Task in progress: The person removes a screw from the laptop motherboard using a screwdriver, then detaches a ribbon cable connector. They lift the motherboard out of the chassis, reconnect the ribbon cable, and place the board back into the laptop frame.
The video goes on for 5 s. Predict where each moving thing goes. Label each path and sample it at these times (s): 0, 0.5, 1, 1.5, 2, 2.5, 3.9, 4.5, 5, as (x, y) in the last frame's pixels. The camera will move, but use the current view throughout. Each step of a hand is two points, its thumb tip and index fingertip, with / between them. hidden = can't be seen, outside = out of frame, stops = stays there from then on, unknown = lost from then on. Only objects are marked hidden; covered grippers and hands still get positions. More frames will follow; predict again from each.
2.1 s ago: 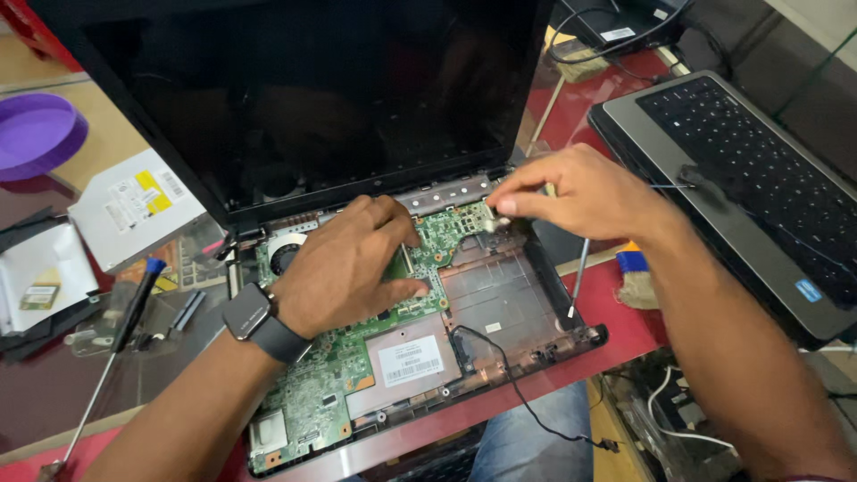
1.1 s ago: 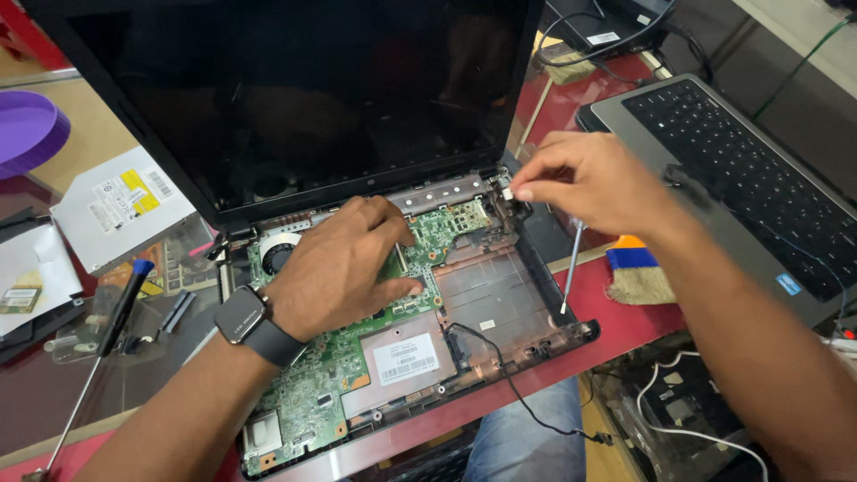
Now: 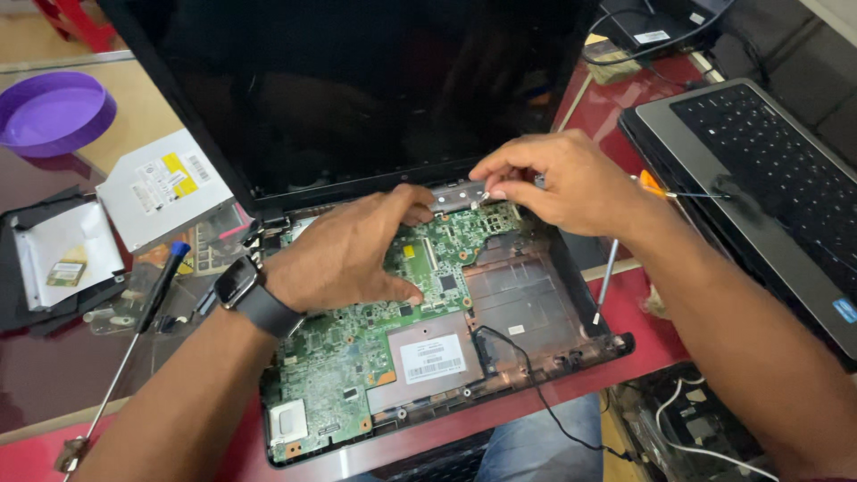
small cable with white connector: (483, 197) (483, 170) (505, 182) (510, 183) (529, 156) (542, 150) (481, 231) (508, 244) (508, 244)
left hand: (424, 301)/(430, 201) (412, 298)/(424, 191) (408, 299)/(425, 203) (411, 297)/(427, 204) (406, 302)/(429, 212) (406, 302)/(432, 221) (407, 299)/(431, 221) (407, 296)/(428, 235) (407, 297)/(428, 238)
right hand: (491, 192)/(478, 181) (493, 166)/(487, 142) (518, 175)/(508, 149) (521, 175)/(514, 152) (546, 151)/(526, 146) (562, 148)/(534, 149) (502, 236)/(489, 222) (559, 135)/(557, 125) (595, 224)/(638, 192)

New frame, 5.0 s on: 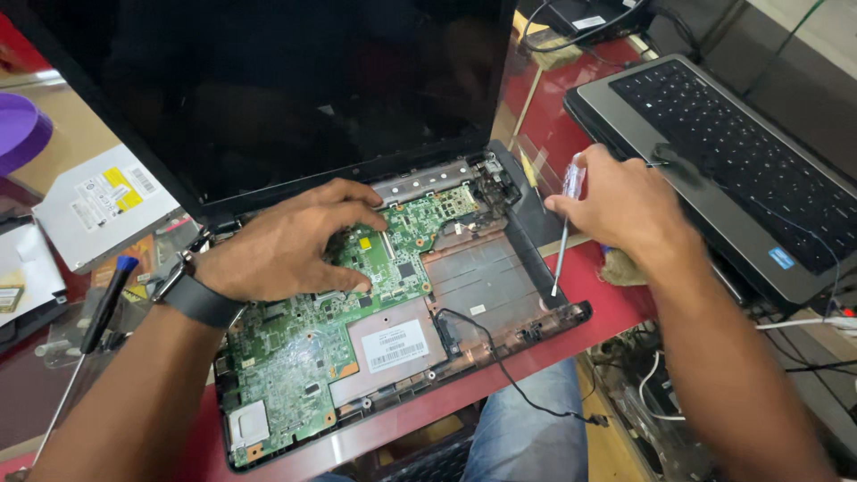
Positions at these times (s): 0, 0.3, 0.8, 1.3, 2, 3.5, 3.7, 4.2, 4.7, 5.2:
black screwdriver with blue cap: (86, 351) (86, 351) (86, 351) (86, 351) (78, 362) (435, 185) (436, 187) (435, 186) (434, 187) (437, 196)
left hand: (368, 290)/(384, 229) (367, 290)/(379, 232) (363, 270)/(384, 231) (189, 214)/(190, 220) (89, 353)/(56, 378) (436, 192)/(449, 163) (436, 194)/(445, 184) (436, 195)/(445, 183) (435, 195)/(447, 178) (435, 212)/(425, 212)
right hand: (547, 202)/(586, 167) (557, 202)/(583, 155) (593, 206)/(593, 197) (495, 299)/(495, 256) (495, 286)/(494, 249) (436, 153)/(440, 92) (432, 157)/(440, 93) (433, 155)/(440, 93) (429, 155)/(438, 99) (398, 118)/(474, 41)

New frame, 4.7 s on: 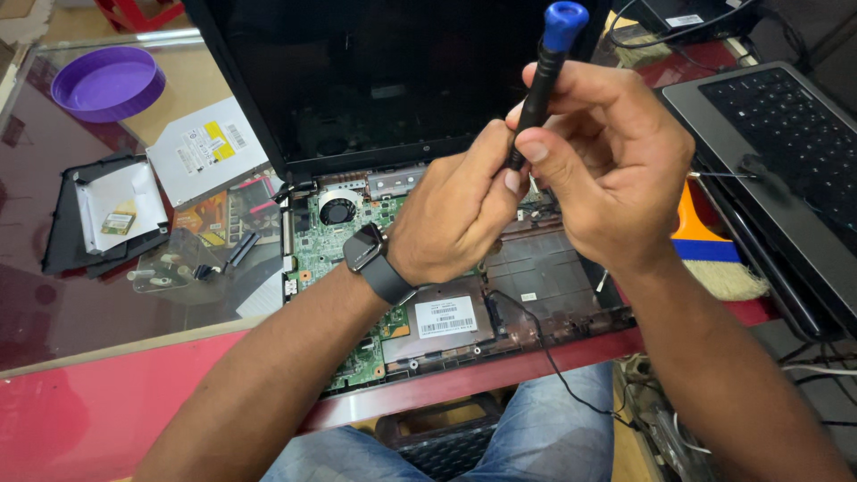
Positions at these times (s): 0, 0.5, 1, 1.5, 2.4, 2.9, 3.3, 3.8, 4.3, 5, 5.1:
black screwdriver with blue cap: (514, 166) (516, 174) (526, 174) (519, 172) (507, 166) (516, 169) (523, 170) (556, 175) (578, 167) (569, 160) (568, 160)
left hand: (514, 173)/(527, 159) (511, 190)/(501, 189) (523, 170)/(558, 153) (547, 182)/(507, 162) (512, 172)/(544, 180) (517, 188)/(543, 199) (519, 207)/(484, 200) (503, 187)/(516, 205) (478, 261)/(471, 264) (500, 256)/(487, 263) (498, 256)/(487, 261)
right hand: (520, 131)/(537, 78) (497, 92)/(592, 20) (523, 89)/(570, 30) (505, 86)/outside (552, 92)/(538, 3) (555, 131)/(573, 12) (483, 165)/(499, 81) (534, 174)/(557, 105) (551, 170)/(567, 116) (542, 160)/(555, 124) (542, 162)/(557, 122)

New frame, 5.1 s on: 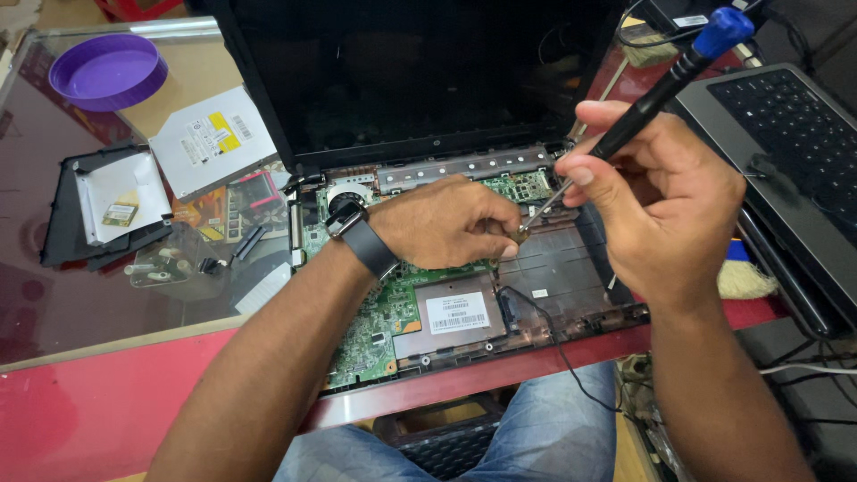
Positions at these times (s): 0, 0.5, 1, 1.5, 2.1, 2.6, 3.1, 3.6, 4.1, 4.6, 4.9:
black screwdriver with blue cap: (597, 153) (575, 139) (524, 143) (567, 155) (590, 146) (606, 155) (607, 149) (611, 159) (614, 143) (598, 134) (618, 131)
left hand: (514, 252)/(503, 257) (524, 245)/(539, 240) (532, 255)/(500, 241) (526, 262)/(513, 258) (518, 277)/(499, 248) (528, 243)/(499, 246) (533, 256)/(505, 235) (484, 246)/(497, 249) (506, 226)/(495, 245) (486, 249)/(486, 254) (487, 240)/(492, 250)
right hand: (568, 155)/(584, 114) (563, 142)/(583, 66) (508, 171)/(543, 124) (523, 162)/(545, 98) (564, 149)/(566, 96) (585, 169)/(583, 142) (642, 70)/outside (670, 96)/(745, 33) (642, 86)/(747, 26) (639, 100)/(644, 45) (609, 116)/(647, 51)

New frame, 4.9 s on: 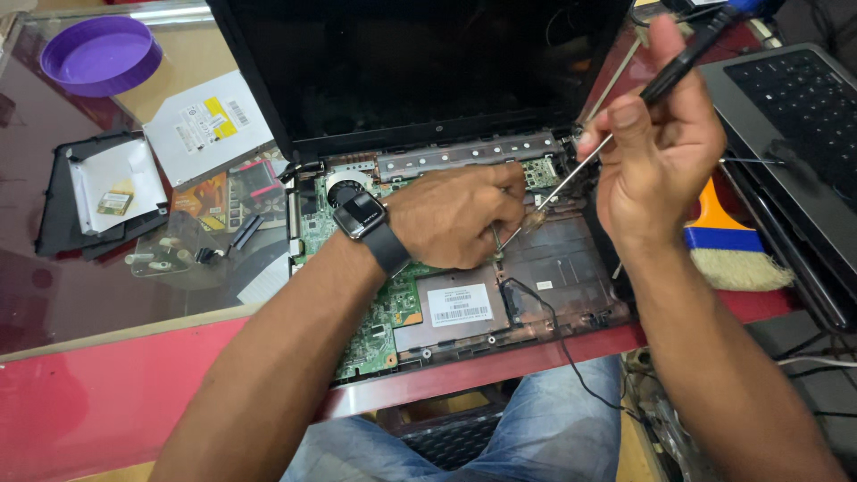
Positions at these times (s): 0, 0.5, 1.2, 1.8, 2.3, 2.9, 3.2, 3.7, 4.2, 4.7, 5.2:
black screwdriver with blue cap: (629, 114) (650, 110) (593, 160) (616, 157) (623, 153) (632, 162) (770, 151) (634, 157) (624, 134) stops
left hand: (490, 231)/(495, 241) (488, 258)/(499, 244) (495, 258)/(498, 245) (494, 247)/(487, 244) (372, 144)/(347, 156) (427, 376)/(369, 289) (430, 380)/(379, 288) (411, 367)/(361, 294) (418, 368)/(347, 281) (417, 369)/(326, 271) (411, 371)/(307, 265)
right hand: (620, 97)/(662, 27) (680, 77)/(677, 32) (581, 102)/(557, 98) (617, 83)/(590, 84) (633, 82)/(600, 82) (637, 101)/(584, 83) (786, 20)/(756, 12) (607, 135)/(628, 130) (511, 257)/(481, 241) (508, 234)/(470, 232) (505, 209)/(479, 211)

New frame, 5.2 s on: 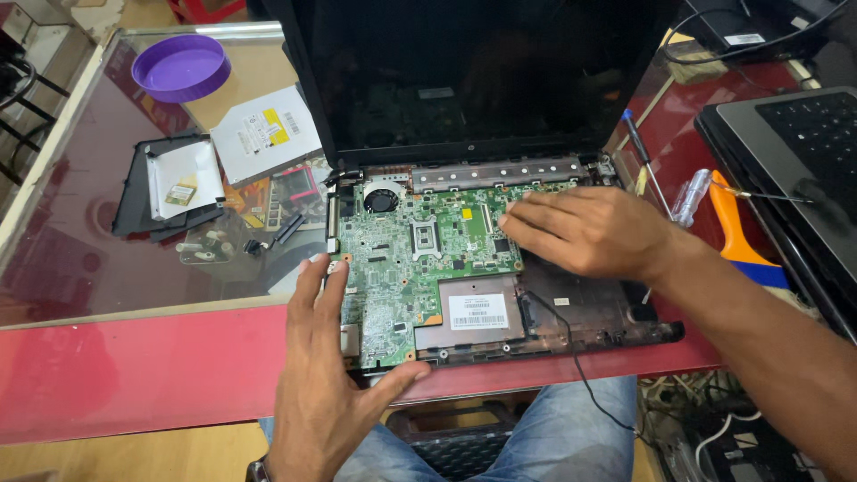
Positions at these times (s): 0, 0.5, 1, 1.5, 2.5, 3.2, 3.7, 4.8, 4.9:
green laptop motherboard: (428, 254) (429, 252) (428, 249) (428, 251) (434, 236) (408, 153) (421, 148) (431, 253) (432, 255)
left hand: (427, 365)/(344, 259) (427, 371)/(344, 266) (400, 361)/(325, 275) (358, 348)/(377, 314) (321, 271)/(348, 258) (306, 104)/(310, 76) (336, 87)/(340, 57) (368, 355)/(412, 308) (377, 357)/(416, 307)
right hand: (528, 223)/(503, 224) (515, 240)/(490, 221) (518, 236)/(497, 220) (517, 226)/(491, 211) (514, 247)/(531, 169) (646, 139)/(606, 143) (634, 156)/(600, 173) (617, 161)/(588, 211) (622, 160)/(591, 212)

